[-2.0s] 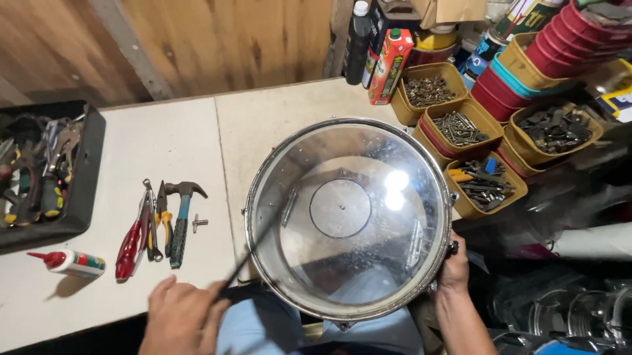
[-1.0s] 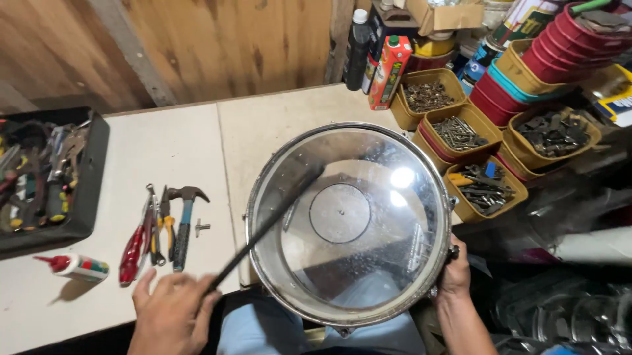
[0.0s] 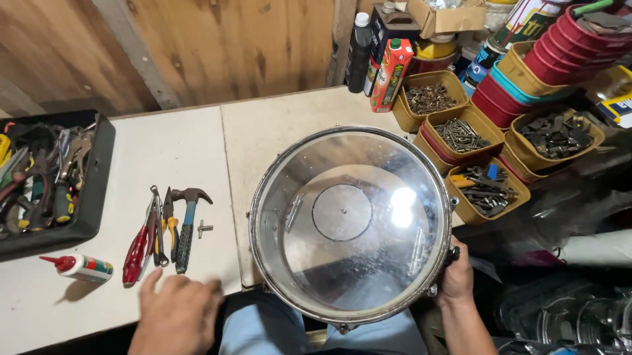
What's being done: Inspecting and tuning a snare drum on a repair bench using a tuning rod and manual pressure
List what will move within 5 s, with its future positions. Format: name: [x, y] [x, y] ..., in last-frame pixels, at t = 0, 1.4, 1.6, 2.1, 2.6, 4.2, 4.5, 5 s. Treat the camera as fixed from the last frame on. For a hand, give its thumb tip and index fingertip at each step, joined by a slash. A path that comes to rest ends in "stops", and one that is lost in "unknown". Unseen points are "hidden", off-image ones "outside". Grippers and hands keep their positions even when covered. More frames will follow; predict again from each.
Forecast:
metal snare drum with clear heads: [350, 227] [376, 176] [378, 160] [307, 205] [308, 209] [312, 195] stops
black drumstick with worn wooden end: hidden [216, 255] [202, 259] [176, 255] [178, 225] [165, 224] stops
left hand: [211, 293]/[206, 279] [194, 321]/[193, 310] [181, 330]/[181, 323] [174, 321]/[168, 302] [180, 286]/[167, 259] [334, 324]/[332, 311] [335, 333]/[338, 317] [249, 268]/[237, 251]
right hand: [453, 237]/[437, 234] [476, 174]/[475, 190] [430, 154]/[432, 144] [342, 238]/[355, 189] [339, 291]/[333, 259] [350, 332]/[344, 319] [469, 206]/[470, 201] [407, 172]/[414, 159]

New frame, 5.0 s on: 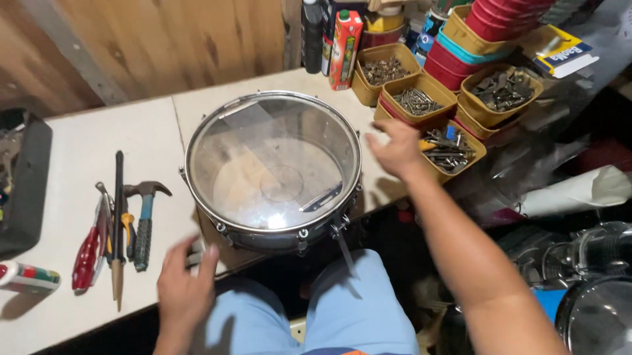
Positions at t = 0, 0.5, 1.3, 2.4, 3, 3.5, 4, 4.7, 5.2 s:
metal snare drum with clear heads: [274, 170] [266, 162] [262, 146] [257, 134] [258, 134] [259, 133] [261, 137] [269, 107] [266, 120]
left hand: [211, 250]/[197, 236] [208, 187]/[181, 174] [211, 132]/[185, 116] [210, 116]/[191, 115] [203, 117]/[190, 108] [201, 119]/[187, 107] [175, 122]/[179, 137] [170, 114]/[164, 116] [163, 170]/[156, 163]
right hand: [366, 135]/[372, 123] [344, 140]/[347, 129] [310, 113]/[320, 98] [293, 104]/[307, 105] [299, 108]/[300, 106] [300, 114]/[291, 108] [318, 100]/[338, 112] [358, 111]/[361, 114] [380, 34]/[364, 33]

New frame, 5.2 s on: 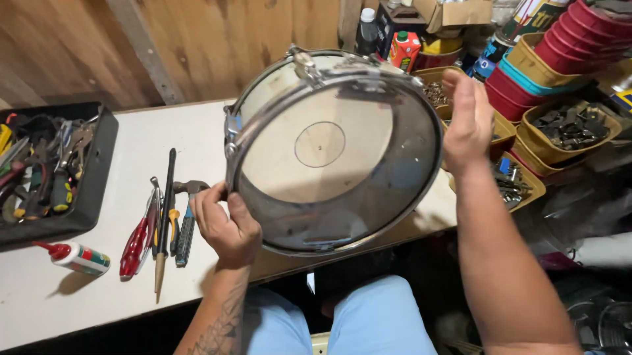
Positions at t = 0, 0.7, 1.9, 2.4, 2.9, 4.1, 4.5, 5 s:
metal snare drum with clear heads: [334, 153] [390, 166] [346, 235] [345, 214] [330, 184] [324, 184] stops
left hand: [232, 194]/[225, 184] [325, 243]/[315, 213] [275, 305]/[275, 304] [270, 286]/[272, 275] [271, 265]/[264, 252] [302, 260]/[298, 238] [301, 262]/[297, 239] [297, 266]/[293, 242]
right hand: [467, 79]/[444, 72] [526, 158]/[504, 155] [474, 231]/[474, 188] [450, 238]/[450, 227] [414, 216]/[413, 205] [348, 165]/[327, 165] [344, 165]/[325, 166] [341, 171]/[335, 157]

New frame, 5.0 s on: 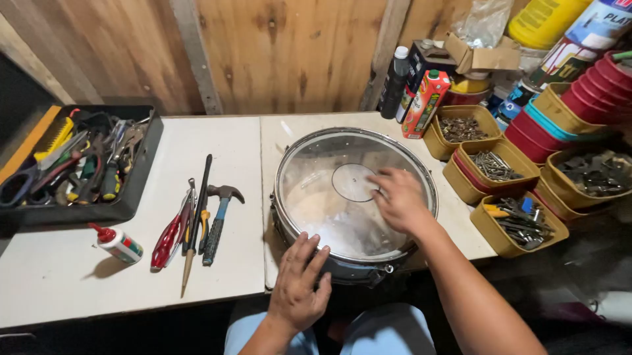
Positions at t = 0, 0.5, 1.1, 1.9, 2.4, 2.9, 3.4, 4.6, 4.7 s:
beige cloth: hidden hidden hidden hidden hidden [510, 345] [480, 324] outside outside
left hand: [326, 273]/[327, 249] [299, 207]/[293, 195] [351, 194]/[358, 182] [396, 282]/[403, 267] [473, 320]/[480, 305] outside [484, 299]/[487, 296] [419, 329]/[425, 312] [389, 323]/[392, 306]
right hand: [371, 190]/[366, 177] [399, 194]/[398, 185] [406, 195]/[399, 187] outside unknown

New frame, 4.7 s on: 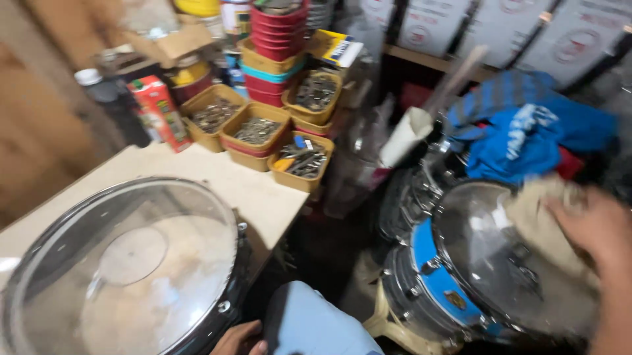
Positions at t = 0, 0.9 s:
left hand: [266, 340]/[260, 322] outside
right hand: [544, 202]/[575, 206] outside

